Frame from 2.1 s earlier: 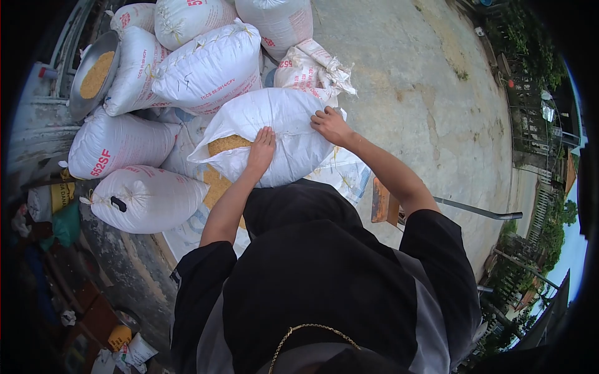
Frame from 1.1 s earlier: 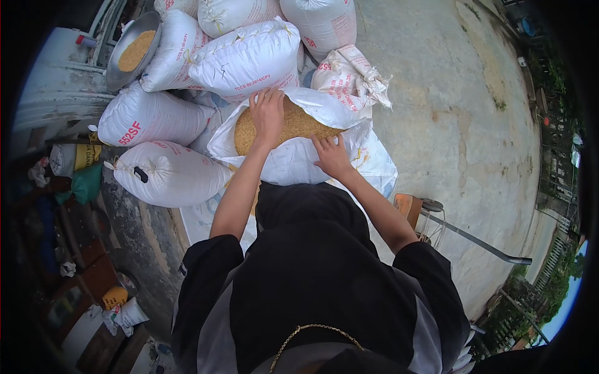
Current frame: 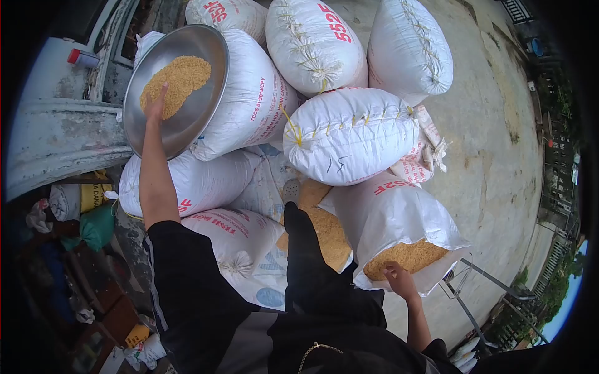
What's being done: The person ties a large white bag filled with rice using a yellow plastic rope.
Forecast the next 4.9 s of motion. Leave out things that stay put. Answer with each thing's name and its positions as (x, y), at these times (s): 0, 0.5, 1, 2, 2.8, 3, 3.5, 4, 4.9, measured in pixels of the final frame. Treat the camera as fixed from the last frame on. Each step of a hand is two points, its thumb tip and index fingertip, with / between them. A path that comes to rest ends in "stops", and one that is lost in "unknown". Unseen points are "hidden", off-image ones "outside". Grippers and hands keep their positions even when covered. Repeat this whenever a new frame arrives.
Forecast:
open white sack of rice: (398, 234) (404, 236) (408, 250) (404, 238) (400, 233) (400, 233) (402, 236) (412, 249) (413, 246)
left hand: (167, 85)/(150, 91) (211, 72)/(196, 64) (226, 82)/(230, 83) (435, 269)/(445, 251) (187, 76)/(181, 74) (222, 76)/(214, 70) (220, 79)/(209, 82) (285, 97)/(290, 109) (447, 257)/(454, 241)
right hand: (385, 271)/(388, 264) (386, 271)/(395, 265) (441, 277)/(462, 282) (444, 275)/(445, 273) (432, 281)/(447, 283) (431, 282)/(447, 284) (424, 277)/(440, 279) (440, 284)/(457, 289) (445, 280)/(453, 277)

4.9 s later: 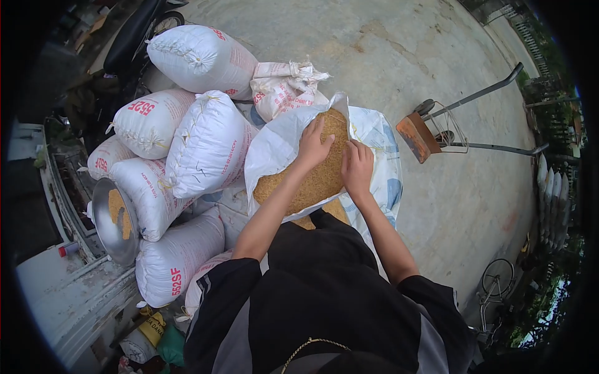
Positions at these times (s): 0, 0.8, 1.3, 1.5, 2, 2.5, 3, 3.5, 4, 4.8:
left hand: (331, 136)/(323, 118) (128, 206)/(128, 218) (115, 197)/(113, 197) (124, 198)/(123, 195) (131, 209)/(131, 211) (131, 178)/(137, 179) (329, 126)/(331, 131) (275, 163)/(267, 147) (129, 229)/(127, 243) (123, 200)/(125, 199)
right hand: (345, 154)/(349, 142) (306, 142)/(311, 120) (309, 149)/(316, 128) (312, 152)/(322, 132) (311, 155)/(324, 135) (311, 172)/(311, 151) (334, 180)/(336, 170) (314, 155)/(327, 131) (309, 155)/(320, 133) (303, 162)/(314, 141)

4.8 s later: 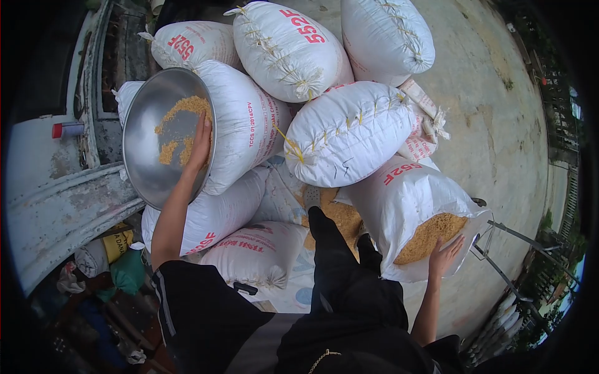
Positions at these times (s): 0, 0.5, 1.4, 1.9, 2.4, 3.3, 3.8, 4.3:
open white sack of rice: (417, 217) (417, 217) (417, 217) (417, 217) (412, 215) (404, 214) (393, 215) (407, 218)
yellow plastic rope: hidden hidden (482, 242) (473, 226) (467, 222) (476, 215) (483, 215) (475, 226)
left hand: (202, 122)/(199, 117) (202, 129)/(198, 132) (447, 215)/(446, 220) (462, 226)/(462, 219) (467, 201)/(456, 199) (455, 178)/(452, 180) (457, 181)/(452, 180) (458, 218)/(450, 211)
right hand: (442, 238)/(463, 234) (441, 239)/(460, 236) (458, 259)/(466, 248) (483, 214)/(480, 213) (478, 215)/(474, 214) (468, 223)/(463, 224) (480, 218)/(484, 201) (478, 210)/(473, 207)

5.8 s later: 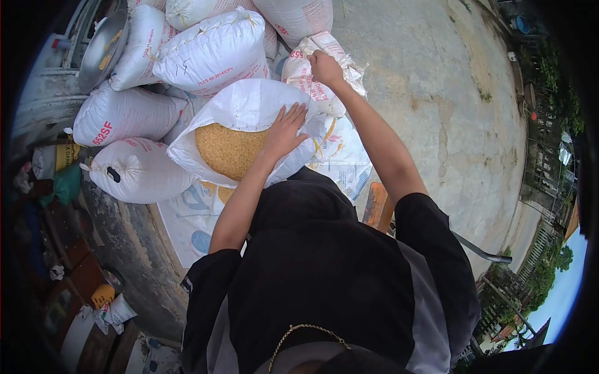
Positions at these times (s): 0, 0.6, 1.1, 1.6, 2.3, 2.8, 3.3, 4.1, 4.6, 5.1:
yellow plastic rope: (323, 136) (324, 139) (303, 103) (276, 80) (308, 90) hidden hidden (303, 100) (294, 97) (289, 115)
left hand: (308, 134)/(306, 111) (309, 123)/(308, 118) (308, 130)/(311, 125) (307, 125)/(306, 123) (309, 124)/(304, 125) unknown
right hand: (308, 57)/(312, 61) (302, 100)/(310, 102) (279, 61)/(285, 63) (235, 27)/(245, 35) outside/(273, 2) unknown

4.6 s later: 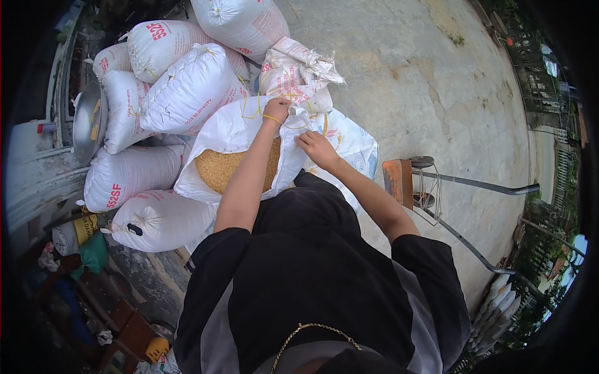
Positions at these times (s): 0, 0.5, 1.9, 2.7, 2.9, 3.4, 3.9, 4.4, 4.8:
yellow plastic rope: (271, 105) (273, 122) (262, 130) (258, 133) (261, 132) (265, 128) (264, 123) (260, 129) (257, 123)
left hand: (288, 105)/(289, 103) (287, 103)/(289, 105) (285, 128)/(286, 128) (285, 119)/(284, 117) (284, 123)/(284, 122) (290, 120)/(290, 120) (293, 123)/(290, 118) (287, 118)/(287, 120) (276, 111)/(282, 114)
right hand: (306, 147)/(299, 138) (296, 143)/(295, 140) (291, 116)/(294, 119) (289, 121)/(291, 120) (288, 120)/(291, 122) (294, 118)/(292, 117) (294, 120)/(292, 115) (292, 122)/(293, 120) (295, 126)/(296, 127)

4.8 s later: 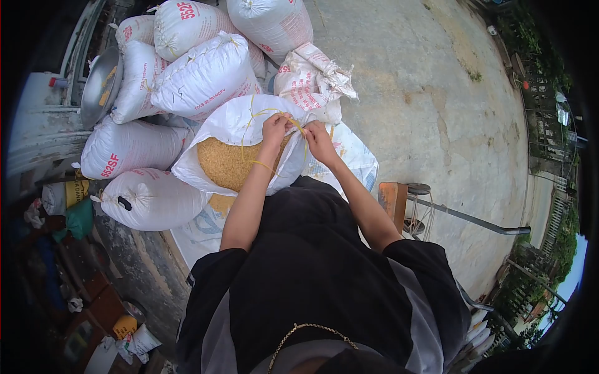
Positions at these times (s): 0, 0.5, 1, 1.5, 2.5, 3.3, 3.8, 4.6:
yellow plastic rope: (267, 122) (263, 124) (269, 118) (261, 127) (278, 118) (272, 126) (276, 129) (258, 136)
left hand: (288, 114)/(292, 117) (288, 102)/(292, 106) (300, 99)/(303, 102) (277, 103)/(281, 108) (251, 104)/(257, 106) (268, 116)/(273, 120) (268, 116)/(275, 118) (271, 136)/(276, 141)
right hand: (303, 131)/(304, 133) (301, 125)/(298, 132) (309, 136)/(308, 145) (318, 133)/(311, 138) (299, 136)/(305, 133) (311, 147)/(313, 144) (320, 148)/(318, 149) (299, 115)/(300, 117)

